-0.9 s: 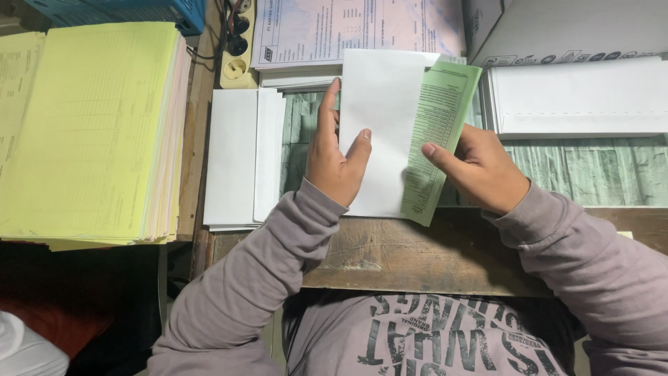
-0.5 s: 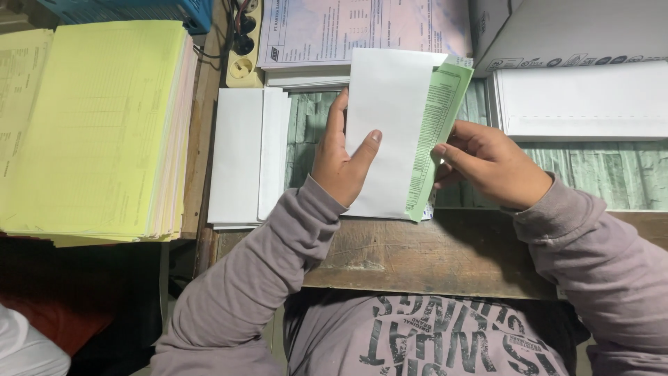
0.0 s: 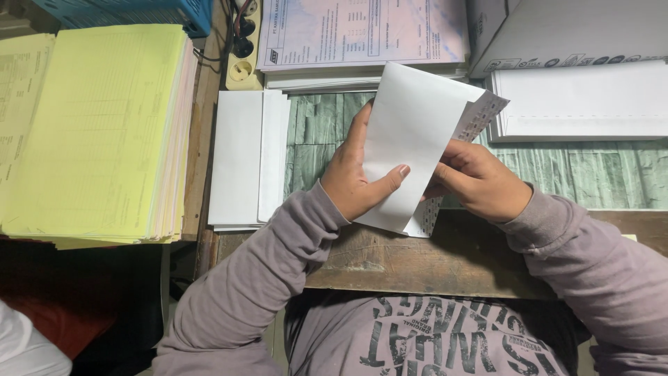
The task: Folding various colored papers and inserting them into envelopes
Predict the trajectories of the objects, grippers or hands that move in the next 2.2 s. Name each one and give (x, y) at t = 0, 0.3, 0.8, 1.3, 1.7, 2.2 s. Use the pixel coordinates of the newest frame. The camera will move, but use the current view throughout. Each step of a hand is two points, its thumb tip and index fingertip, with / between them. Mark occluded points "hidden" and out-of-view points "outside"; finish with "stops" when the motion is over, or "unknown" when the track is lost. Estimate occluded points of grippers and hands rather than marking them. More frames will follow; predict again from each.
white envelope: (412, 146) (376, 127) (380, 145) (365, 109) (249, 155) (247, 158)
left hand: (406, 173)/(377, 107) (381, 133)/(349, 95) (398, 151)/(322, 78) (385, 170)/(346, 90) (281, 167)/(234, 144) (389, 149)/(367, 136)
right hand: (424, 164)/(405, 158) (474, 115)/(479, 80) (424, 169)/(388, 147) (424, 180)/(413, 112) (421, 158)/(409, 103) (414, 164)/(400, 158)

